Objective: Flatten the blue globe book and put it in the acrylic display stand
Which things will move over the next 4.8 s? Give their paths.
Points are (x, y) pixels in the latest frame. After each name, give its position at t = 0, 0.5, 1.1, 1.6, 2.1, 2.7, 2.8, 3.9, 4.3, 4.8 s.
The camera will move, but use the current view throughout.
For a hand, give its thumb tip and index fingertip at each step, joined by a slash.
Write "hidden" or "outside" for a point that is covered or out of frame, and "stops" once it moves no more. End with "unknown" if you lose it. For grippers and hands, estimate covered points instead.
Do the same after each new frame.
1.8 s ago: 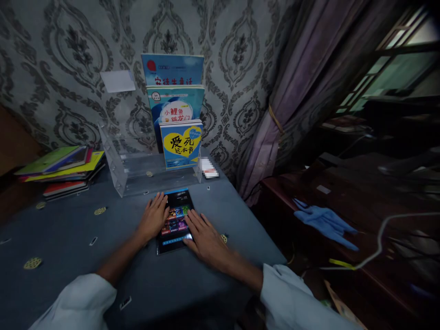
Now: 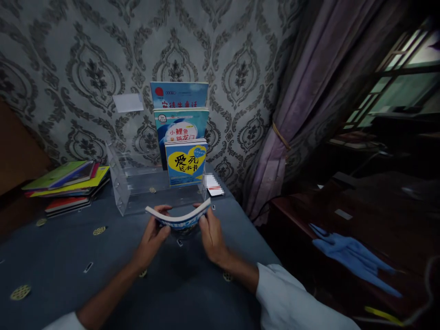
blue globe book: (180, 223) (181, 228) (186, 168) (188, 174) (185, 174) (187, 180) stops
left hand: (170, 224)/(171, 211) (175, 231)/(171, 218) (167, 167)/(170, 163) (174, 171)/(172, 172) (171, 173)/(168, 172) (172, 179)/(167, 181) (172, 179)/(167, 182) (172, 180)/(167, 182) (174, 181)/(167, 184) (175, 180)/(167, 180)
right hand: (201, 215)/(193, 205) (199, 226)/(194, 215) (200, 168)/(198, 164) (201, 171)/(200, 175) (201, 174)/(200, 175) (204, 173)/(202, 171) (205, 173)/(203, 172) (203, 174)/(200, 169) (205, 172)/(203, 165) (209, 169)/(205, 161)

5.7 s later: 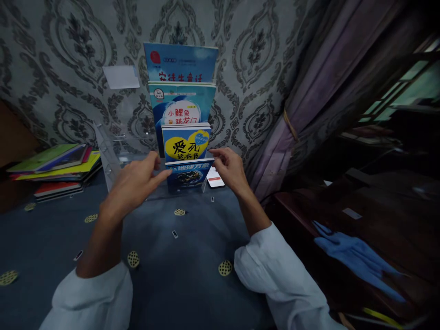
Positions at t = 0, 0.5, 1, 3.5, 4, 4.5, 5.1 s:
thin lime green book: (41, 159) (41, 159) (41, 159) (41, 159) (49, 159) (57, 160) (56, 165)
right hand: (216, 159)/(207, 152) (217, 162)/(207, 158) (190, 177)/(171, 179) (158, 232)/(149, 238) stops

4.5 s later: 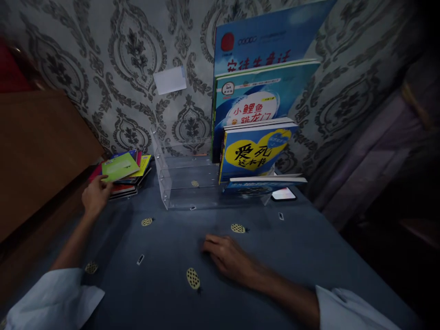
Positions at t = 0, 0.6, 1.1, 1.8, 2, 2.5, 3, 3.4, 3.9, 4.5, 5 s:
thin lime green book: (119, 168) (119, 173) (140, 235) (140, 244) (140, 244) (140, 244) (139, 246) (156, 280) (214, 296) (246, 278) (246, 278)
left hand: (113, 182)/(106, 176) (114, 187)/(121, 176) (122, 268)/(140, 249) (129, 170)/(123, 169) (126, 171)/(124, 169) (129, 168)/(128, 169) (139, 214)/(140, 205) (154, 231)/(155, 218) (200, 235)/(199, 220) (219, 229)/(220, 221) (219, 232)/(219, 226)
right hand: (210, 250)/(202, 256) (210, 250)/(200, 254) (210, 250)/(200, 254) (211, 250)/(201, 254) (211, 250)/(201, 255) (211, 250)/(200, 254) (209, 249)/(198, 254) (210, 246)/(199, 246) (227, 244)/(215, 233) (246, 239)/(235, 227) (246, 239)/(235, 227)

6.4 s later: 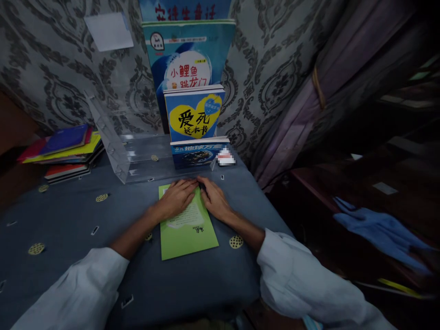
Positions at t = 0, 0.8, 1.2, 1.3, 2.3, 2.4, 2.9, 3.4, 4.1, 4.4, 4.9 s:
thin lime green book: (186, 220) (187, 220) (186, 220) (186, 220) (185, 220) (185, 220) (183, 223) (183, 217) (181, 205) stops
left hand: (194, 194)/(199, 184) (176, 195)/(180, 189) (168, 197)/(171, 189) (168, 196)/(172, 189) (168, 197)/(171, 190) (168, 197)/(172, 190) (191, 201)/(197, 192) (196, 191)/(201, 183) (194, 183)/(198, 176) (195, 187)/(199, 180) (200, 207)/(206, 196)
right hand: (202, 191)/(194, 177) (195, 194)/(190, 182) (190, 199)/(182, 189) (188, 202)/(178, 191) (193, 216)/(190, 194) (195, 221)/(191, 199) (206, 257)/(198, 220) (205, 246)/(197, 217) (201, 228)/(194, 212) (202, 229)/(195, 212) (202, 229)/(203, 197)

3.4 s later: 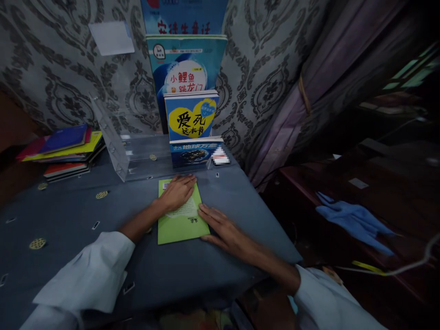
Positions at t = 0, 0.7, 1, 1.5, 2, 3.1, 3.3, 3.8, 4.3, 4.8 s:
thin lime green book: (181, 211) (180, 201) stops
left hand: (193, 188)/(197, 180) (191, 180)/(195, 175) (192, 184)/(196, 178) (197, 202)/(203, 193) (203, 232)/(211, 221) (162, 189)/(168, 178) (160, 194)/(167, 183) (153, 234)/(167, 218) (158, 242)/(172, 224) (193, 238)/(204, 222)
right hand: (202, 238)/(194, 211) (198, 222)/(192, 207) (198, 222)/(192, 206) (199, 222)/(200, 193) (202, 220)/(201, 193) (198, 223)/(192, 205) stops

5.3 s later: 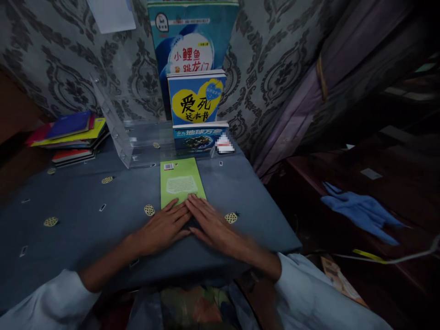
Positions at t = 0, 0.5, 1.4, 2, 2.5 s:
thin lime green book: (181, 184) (182, 185) (185, 198) (188, 254) (185, 256)
left hand: (191, 234)/(198, 211) (179, 221)/(187, 198) (176, 187)/(177, 173) (177, 237)/(180, 212) (172, 235)/(180, 212)
right hand: (192, 227)/(185, 200) (187, 214)/(180, 194) (183, 188)/(181, 173) (226, 305)/(199, 250) (212, 272)/(196, 253)

